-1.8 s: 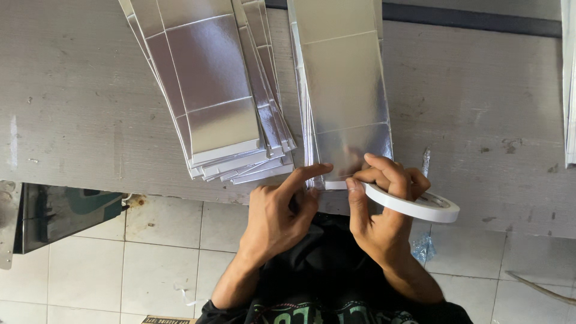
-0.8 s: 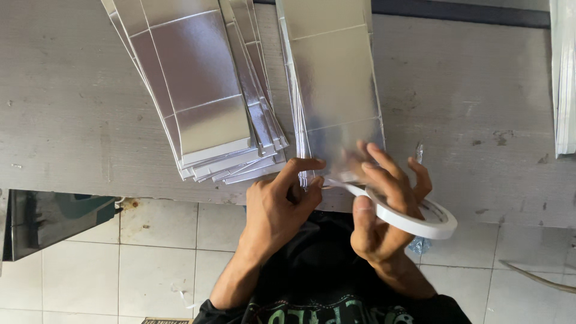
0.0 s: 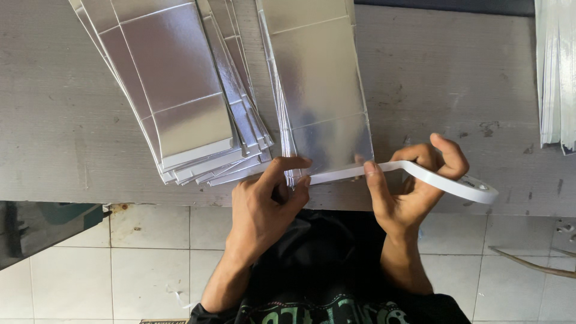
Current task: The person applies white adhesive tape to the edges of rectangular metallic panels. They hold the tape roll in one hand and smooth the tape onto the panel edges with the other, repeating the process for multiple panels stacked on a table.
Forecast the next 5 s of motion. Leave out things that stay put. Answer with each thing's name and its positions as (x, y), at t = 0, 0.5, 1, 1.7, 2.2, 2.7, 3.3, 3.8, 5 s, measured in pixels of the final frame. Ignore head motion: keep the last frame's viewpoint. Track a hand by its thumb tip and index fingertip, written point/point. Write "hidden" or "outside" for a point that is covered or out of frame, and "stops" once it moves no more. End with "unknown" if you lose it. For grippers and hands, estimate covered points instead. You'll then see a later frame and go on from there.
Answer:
white tape roll: (452, 182) (448, 183) (448, 186) (424, 190) (478, 232) (472, 205) (430, 205) (362, 197) (457, 191)
silver creased panel: (317, 76) (317, 76) (317, 76) (317, 76) (317, 76) (200, 68) (143, 62) (151, 64) (151, 64)
left hand: (304, 183)/(305, 169) (305, 182)/(307, 168) (301, 179)/(303, 165) (346, 170)/(350, 126) (354, 177)/(353, 131) (115, 149)/(119, 110) (233, 156)/(226, 134) (276, 182)/(294, 153) (290, 185)/(300, 160)
right hand: (367, 159)/(431, 141) (365, 157)/(422, 140) (366, 161)/(419, 138) (367, 176)/(389, 154) (436, 199)/(467, 212) (422, 181)/(452, 174) (366, 182)/(393, 171) (304, 179)/(312, 160) (410, 175)/(451, 144)

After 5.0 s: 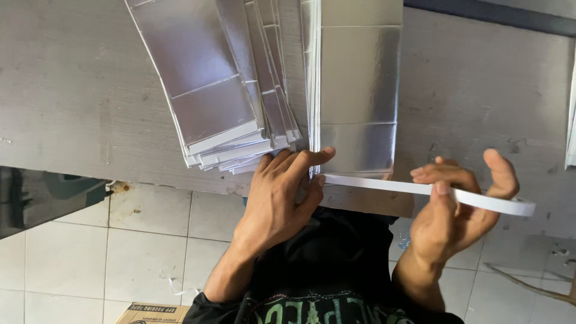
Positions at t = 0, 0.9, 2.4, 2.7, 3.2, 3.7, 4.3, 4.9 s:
white tape roll: (491, 202) (478, 209) (523, 283) (524, 225) (512, 220) (505, 218) (456, 214) (508, 214)
silver creased panel: (359, 76) (359, 76) (359, 76) (357, 77) (243, 57) (91, 21) (191, 33) (191, 33)
left hand: (317, 180)/(329, 156) (320, 179)/(329, 155) (393, 166)/(396, 121) (380, 189)/(399, 141) (185, 101)/(204, 105) outside (298, 159)/(280, 125) (331, 184)/(328, 165)
right hand: (441, 182)/(488, 155) (385, 172)/(459, 165) (483, 256)/(507, 275) (480, 192)/(508, 198) (453, 183)/(494, 187) (451, 181)/(492, 186) (393, 188)/(430, 180) (459, 182)/(494, 185)

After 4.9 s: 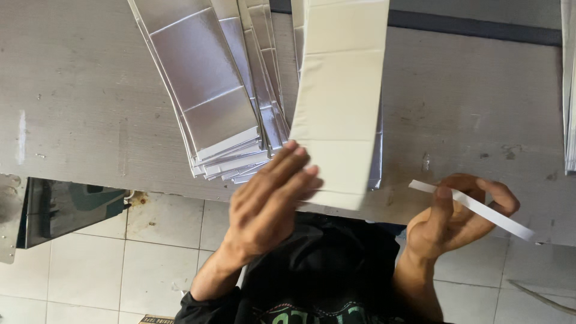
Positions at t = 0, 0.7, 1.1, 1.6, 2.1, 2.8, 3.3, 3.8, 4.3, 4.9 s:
white tape roll: (493, 216) (493, 215) (492, 213) (489, 211) (490, 212) (490, 211) (464, 217) (392, 200) (389, 201) (391, 206)
silver creased panel: (340, 95) (279, 102) (368, 106) (365, 105) (329, 88) (316, 91) (346, 90) stops
left hand: (320, 188)/(314, 170) (271, 202)/(271, 208) (319, 191)/(343, 177) (331, 195)/(342, 183) (279, 185)/(259, 161) (329, 189)/(304, 141) (333, 194)/(318, 152) (314, 195)/(319, 167) (291, 189)/(315, 165) (306, 185)/(320, 168)
right hand: (445, 186)/(479, 188) (445, 187)/(477, 189) (440, 186)/(475, 184) (438, 187)/(468, 182) (438, 186)/(470, 185) (439, 186)/(470, 183) (396, 195)/(430, 183) (327, 178)/(352, 159) (326, 175)/(352, 156) (326, 197)/(341, 174)

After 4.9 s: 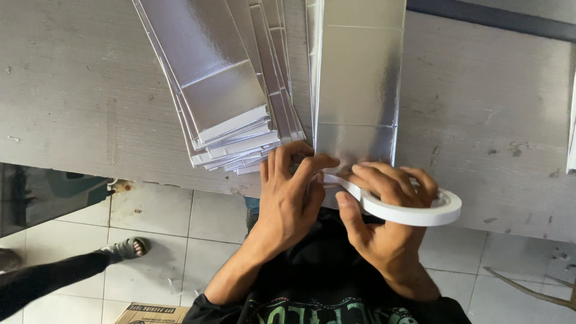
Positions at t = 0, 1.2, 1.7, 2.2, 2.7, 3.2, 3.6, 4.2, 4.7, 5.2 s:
white tape roll: (411, 205) (463, 206) (463, 203) (465, 203) (458, 237) (515, 217) (506, 219) (498, 215) (502, 214) (503, 212)
silver creased panel: (360, 76) (360, 76) (360, 76) (360, 76) (360, 76) (367, 83) (178, 45) (208, 45) stops
silver creased panel: (349, 56) (349, 56) (349, 56) (349, 56) (349, 56) (349, 56) (349, 56) (349, 56) (365, 79) (382, 74)
left hand: (318, 179)/(334, 161) (321, 177)/(339, 161) (325, 174)/(339, 165) (386, 169)/(401, 125) (391, 171)/(393, 123) (380, 193)/(398, 149) (144, 192)/(104, 144) (372, 202)/(380, 147) (358, 187)/(380, 149) (357, 163)/(391, 152)
right hand: (342, 193)/(357, 169) (379, 173)/(435, 158) (383, 173)/(431, 158) (410, 178)/(429, 161) (401, 195)/(416, 197) (470, 186)/(495, 183) (458, 186)/(483, 184) (452, 184)/(475, 182) stops

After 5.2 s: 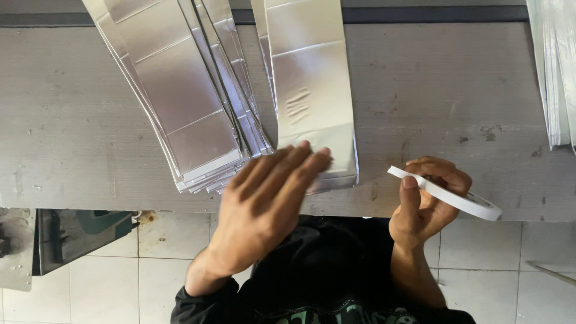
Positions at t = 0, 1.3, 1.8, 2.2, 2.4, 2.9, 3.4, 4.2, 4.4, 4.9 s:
white tape roll: (460, 198) (457, 198) (450, 202) (366, 199) (350, 196) (352, 215) (359, 227) (357, 202) (357, 202) (369, 214)
left hand: (305, 169)/(325, 156) (312, 189)/(290, 183) (331, 189)/(318, 173) (280, 192)/(297, 176) (274, 190)/(292, 171) (287, 204)/(283, 194) (279, 217)/(280, 212) (268, 191)/(285, 171) (278, 185)/(285, 170) (284, 183)/(288, 170)
right hand: (410, 177)/(431, 170) (407, 178)/(425, 171) (397, 182)/(416, 173) (308, 186)/(318, 170) (295, 183)/(302, 168) (298, 204)/(309, 187) (321, 217)/(361, 187) (310, 183)/(332, 151) (309, 183)/(329, 152) (318, 204)/(328, 172)

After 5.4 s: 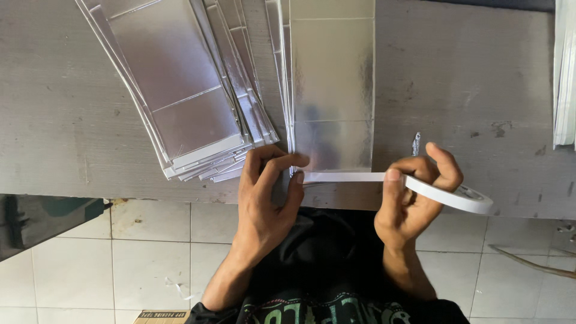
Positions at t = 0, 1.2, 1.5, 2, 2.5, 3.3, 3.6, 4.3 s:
white tape roll: (448, 194) (440, 200) (442, 201) (441, 197) (466, 262) (482, 212) (474, 209) (369, 194)
silver creased panel: (333, 70) (333, 70) (333, 70) (333, 70) (333, 70) (247, 70) (64, 55) (154, 63)
left hand: (299, 172)/(304, 159) (305, 170)/(303, 162) (298, 167)/(304, 163) (356, 172)/(378, 135) (358, 166)/(371, 122) (188, 146)/(179, 127) (88, 217)/(64, 223) (278, 189)/(288, 172)
right hand: (391, 173)/(430, 150) (361, 170)/(409, 153) (362, 174)/(410, 156) (389, 175)/(404, 156) (415, 235)/(434, 259) (433, 191)/(459, 188) (425, 189)/(447, 183) (307, 178)/(315, 160)

